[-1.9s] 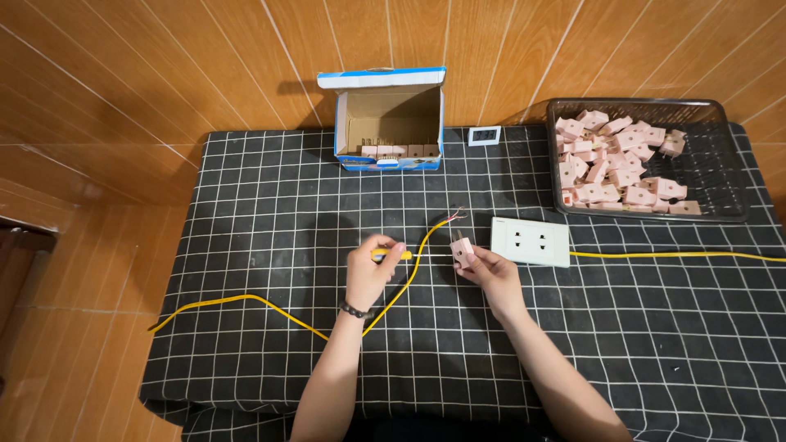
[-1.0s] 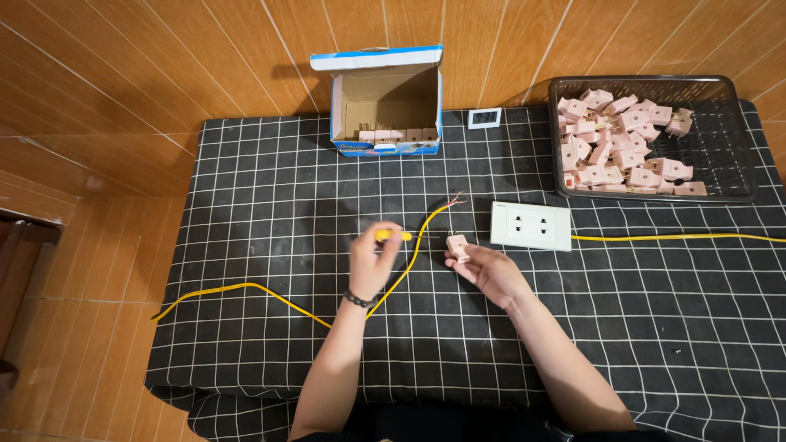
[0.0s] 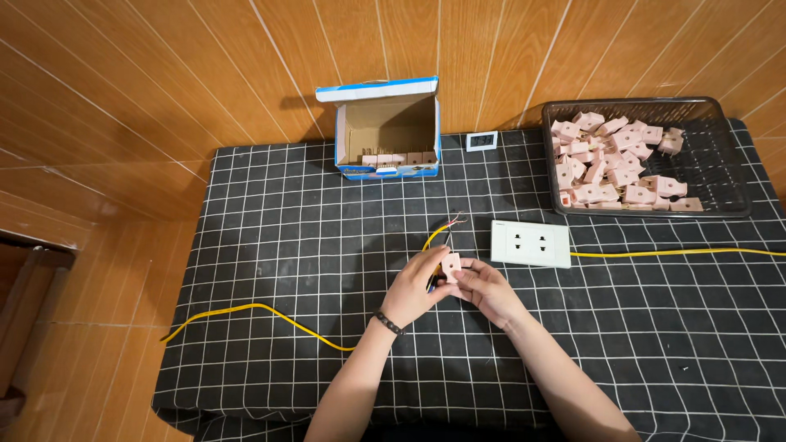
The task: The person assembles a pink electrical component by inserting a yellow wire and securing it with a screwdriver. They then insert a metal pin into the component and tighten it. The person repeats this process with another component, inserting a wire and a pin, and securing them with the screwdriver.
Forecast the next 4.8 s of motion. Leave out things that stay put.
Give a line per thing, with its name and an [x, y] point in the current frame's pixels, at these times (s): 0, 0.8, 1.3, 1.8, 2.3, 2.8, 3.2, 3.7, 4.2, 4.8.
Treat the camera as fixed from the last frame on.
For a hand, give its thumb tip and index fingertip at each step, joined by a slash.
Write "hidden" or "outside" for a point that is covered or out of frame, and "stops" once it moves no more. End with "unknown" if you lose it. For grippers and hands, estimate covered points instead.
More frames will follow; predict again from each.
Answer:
pink plug base shell: [452, 268] [473, 252] [474, 257] [469, 256] [462, 269] [460, 269] [452, 268] [451, 269] [451, 265] [458, 277]
pink plug cover: [451, 266] [461, 287] [462, 307] [459, 280] [457, 270] [457, 269] [458, 269] [467, 263] [481, 278] hidden
brass plug pin: hidden [477, 240] [478, 242] [474, 243] hidden hidden hidden hidden hidden [447, 274]
brass plug pin: hidden [468, 240] [470, 242] [466, 243] hidden hidden hidden hidden hidden [445, 282]
left hand: [455, 286]/[450, 248] [464, 305]/[460, 279] [465, 325]/[463, 291] [460, 299]/[460, 277] [459, 285]/[458, 261] [461, 287]/[457, 264] [449, 277]/[439, 262] [452, 282]/[448, 254] [446, 281]/[438, 256] [452, 291]/[448, 264]
right hand: [453, 273]/[449, 263] [485, 249]/[467, 243] [487, 252]/[467, 244] [484, 254]/[468, 245] [464, 265]/[452, 256] [459, 268]/[457, 252] [453, 282]/[453, 258] [467, 273]/[463, 254] [457, 283]/[453, 258] [481, 263]/[452, 277]

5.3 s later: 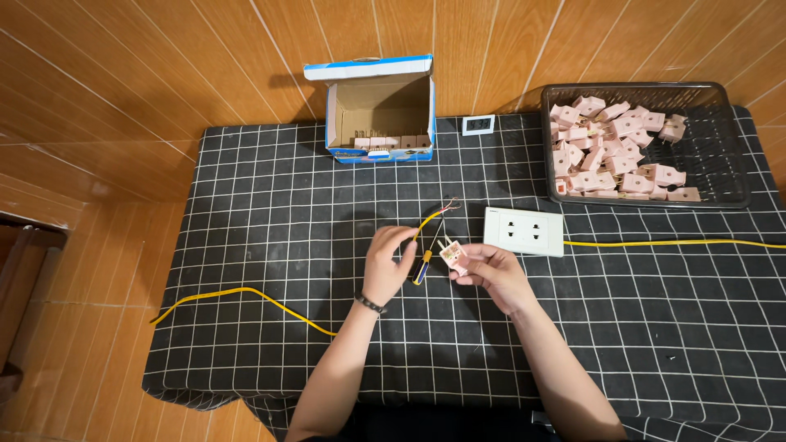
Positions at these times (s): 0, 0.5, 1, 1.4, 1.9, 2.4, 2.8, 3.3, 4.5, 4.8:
pink plug base shell: [454, 257] [474, 244] [491, 247] [506, 232] [480, 222] [452, 228] [441, 226] stops
yellow wire with stripped end: [311, 324] [310, 333] [307, 341] [303, 318] [299, 332] [304, 323] [305, 318] [308, 311] [304, 331] [305, 331]
brass plug pin: [450, 244] [479, 232] [499, 236] [515, 222] [491, 210] [484, 222] [478, 231] [482, 252] [488, 281] [485, 284]
brass plug pin: [442, 248] [470, 232] [489, 233] [504, 219] [481, 206] hidden hidden hidden hidden hidden
left hand: [414, 241]/[419, 229] [404, 244]/[410, 217] [426, 242]/[426, 218] [452, 262]/[457, 248] [451, 249]/[454, 242] [442, 234]/[442, 235] [450, 241]/[447, 243] [477, 267]/[465, 265] [471, 278]/[483, 270] [471, 280]/[478, 277]
right hand: [460, 261]/[454, 250] [470, 255]/[470, 234] [479, 252]/[486, 232] [495, 243]/[502, 208] [499, 210]/[487, 202] [457, 238]/[449, 234] [494, 226]/[488, 219] [489, 266]/[495, 253] [488, 287]/[492, 278] [484, 291]/[485, 281]

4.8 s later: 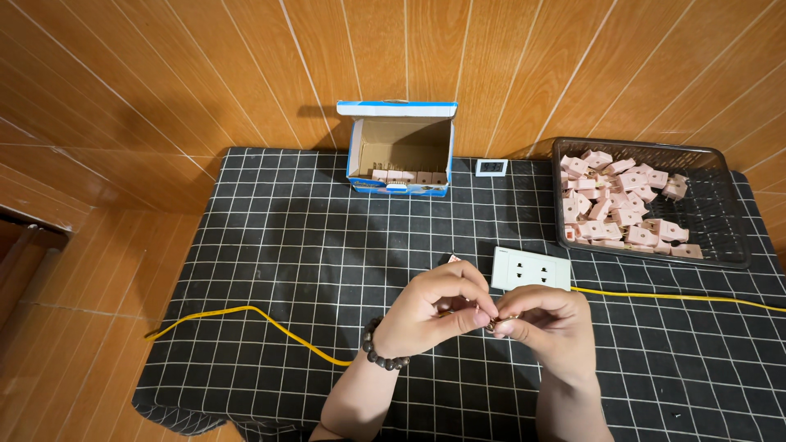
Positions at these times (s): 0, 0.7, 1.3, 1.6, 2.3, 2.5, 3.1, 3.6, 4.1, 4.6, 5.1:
yellow wire with stripped end: [323, 355] [323, 361] [322, 357] [325, 353] [331, 345] [331, 346] [329, 344] [326, 348] [325, 358] [330, 343] [333, 341]
brass plug pin: [500, 322] [500, 304] [510, 291] [512, 290] [515, 291] [518, 290] [492, 280] [503, 286] [515, 308] hidden hidden
brass plug pin: hidden hidden hidden hidden hidden hidden hidden hidden [503, 271] [506, 306] [503, 313]
left hand: [489, 317]/[495, 315] [483, 288]/[485, 299] [483, 289]/[492, 291] [497, 302]/[490, 295] [508, 313]/[494, 294] [499, 301]/[499, 290] [467, 280]/[475, 267] [473, 285]/[478, 272] [488, 305]/[484, 303] [491, 314]/[482, 312] [491, 317]/[486, 313]
right hand: [498, 329]/[500, 319] [500, 306]/[504, 303] [512, 289]/[514, 289] [513, 290]/[515, 286] [514, 294]/[518, 285] [519, 292]/[521, 286] [472, 249]/[469, 244] [442, 274]/[446, 279] [513, 265]/[510, 259] [512, 300]/[511, 293] [508, 314]/[504, 308]

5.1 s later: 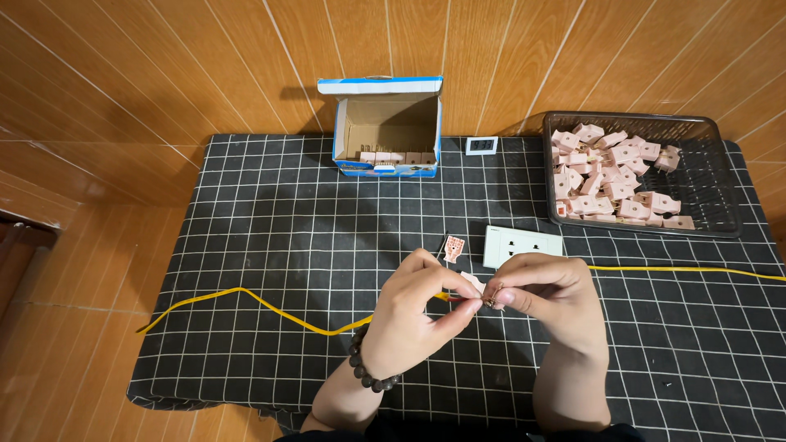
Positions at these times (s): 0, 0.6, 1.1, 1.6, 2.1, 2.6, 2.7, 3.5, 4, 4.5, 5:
brass plug pin: hidden hidden hidden hidden hidden hidden hidden hidden [491, 297] [482, 284] [473, 276]
brass plug pin: [491, 295] [496, 286] [496, 282] [492, 291] [492, 292] [489, 280] [487, 279] [485, 277] [489, 281] [472, 260] [461, 254]
left hand: [479, 300]/[473, 296] [478, 295]/[476, 293] [469, 283]/[478, 286] [463, 276]/[478, 286] [467, 284]/[481, 285] [476, 282]/[474, 275] [477, 283]/[473, 275] [485, 288]/[473, 275] [478, 284]/[475, 279] [460, 269]/[458, 266] [447, 263]/[445, 263]
right hand: [496, 296]/[492, 290] [499, 280]/[493, 279] [498, 283]/[498, 275] [494, 288]/[486, 285] [500, 295]/[495, 287] [495, 286]/[498, 275] [493, 284]/[498, 276] [491, 283]/[501, 273] [495, 280]/[495, 265] [473, 265]/[470, 245] [465, 286]/[471, 262]

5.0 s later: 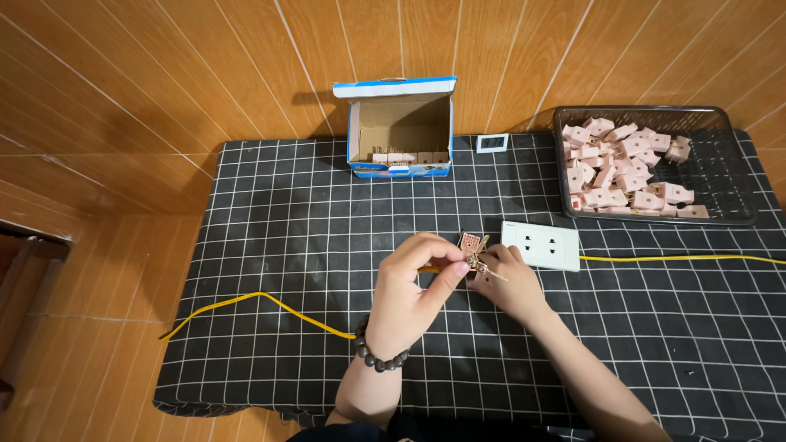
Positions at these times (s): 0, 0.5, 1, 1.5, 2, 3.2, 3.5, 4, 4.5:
pink plug base shell: [469, 244] [471, 237] [488, 231] [529, 215] [507, 219] [474, 287] [457, 272] [450, 274] [469, 272]
yellow wire with stripped end: [330, 329] [330, 327] [331, 325] [341, 324] [336, 327] [327, 346] [325, 342] [325, 339] [330, 335]
brass plug pin: [491, 273] [491, 268] [497, 261] [504, 253] hidden hidden [458, 289] [459, 298] [463, 301]
brass plug pin: [479, 252] [477, 244] [463, 225] [478, 226] [476, 229] [455, 273] [450, 284] [449, 289] [452, 292]
left hand: [465, 261]/[463, 260] [468, 257]/[464, 255] [457, 240]/[453, 239] [471, 243]/[469, 242] [472, 240]/[464, 239] [465, 286]/[468, 282] [458, 268]/[459, 264] [454, 268]/[459, 271] [459, 269]/[465, 277]
right hand: [476, 285]/[481, 261] [466, 247]/[472, 234] [473, 259]/[476, 225] [476, 268]/[488, 217] [477, 249]/[477, 216] [465, 306]/[454, 225] [463, 295]/[458, 215] [465, 310]/[443, 245] [472, 307]/[450, 253]

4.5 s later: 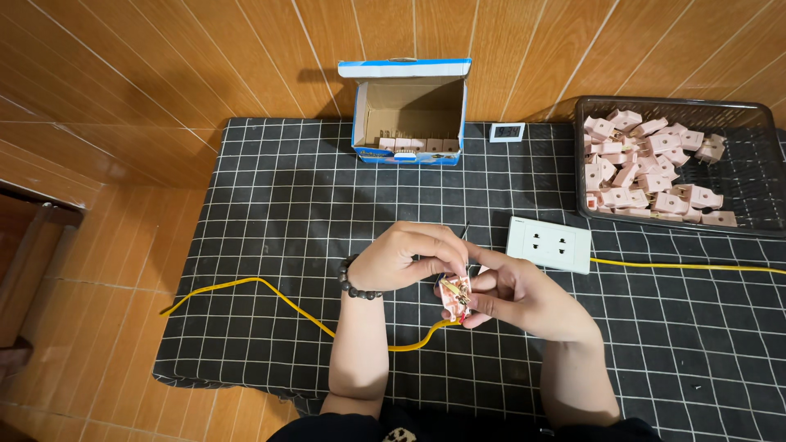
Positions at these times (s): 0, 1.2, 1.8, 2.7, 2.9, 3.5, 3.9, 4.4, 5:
pink plug base shell: [456, 297] [449, 273] [459, 285] [460, 287] [459, 288] [459, 293] [454, 293] [479, 246] [481, 237]
yellow wire with stripped end: [323, 327] [309, 326] [325, 333] [330, 333] [330, 334] [326, 338] [325, 340] [325, 321] [332, 346]
brass plug pin: [463, 298] hidden hidden [460, 288] [460, 288] [473, 258] [480, 242] [489, 223] [491, 216]
brass plug pin: [452, 289] [452, 265] [456, 281] [450, 282] [450, 282] [447, 286] [446, 287] [471, 233] [471, 227]
left hand: [459, 266]/[466, 276] [447, 246]/[457, 256] [455, 258]/[465, 272] [456, 265]/[466, 274] [455, 264]/[463, 273] [451, 260]/[456, 272] [444, 262]/[450, 275] [448, 276]/[445, 269] [458, 273]/[458, 269]
right hand: [471, 306]/[452, 247] [453, 275]/[441, 256] [465, 285]/[454, 264] [468, 292]/[455, 273] [468, 295]/[455, 276] [466, 287]/[451, 270] [446, 279]/[436, 266] [484, 235]/[477, 220] [488, 229]/[478, 219]

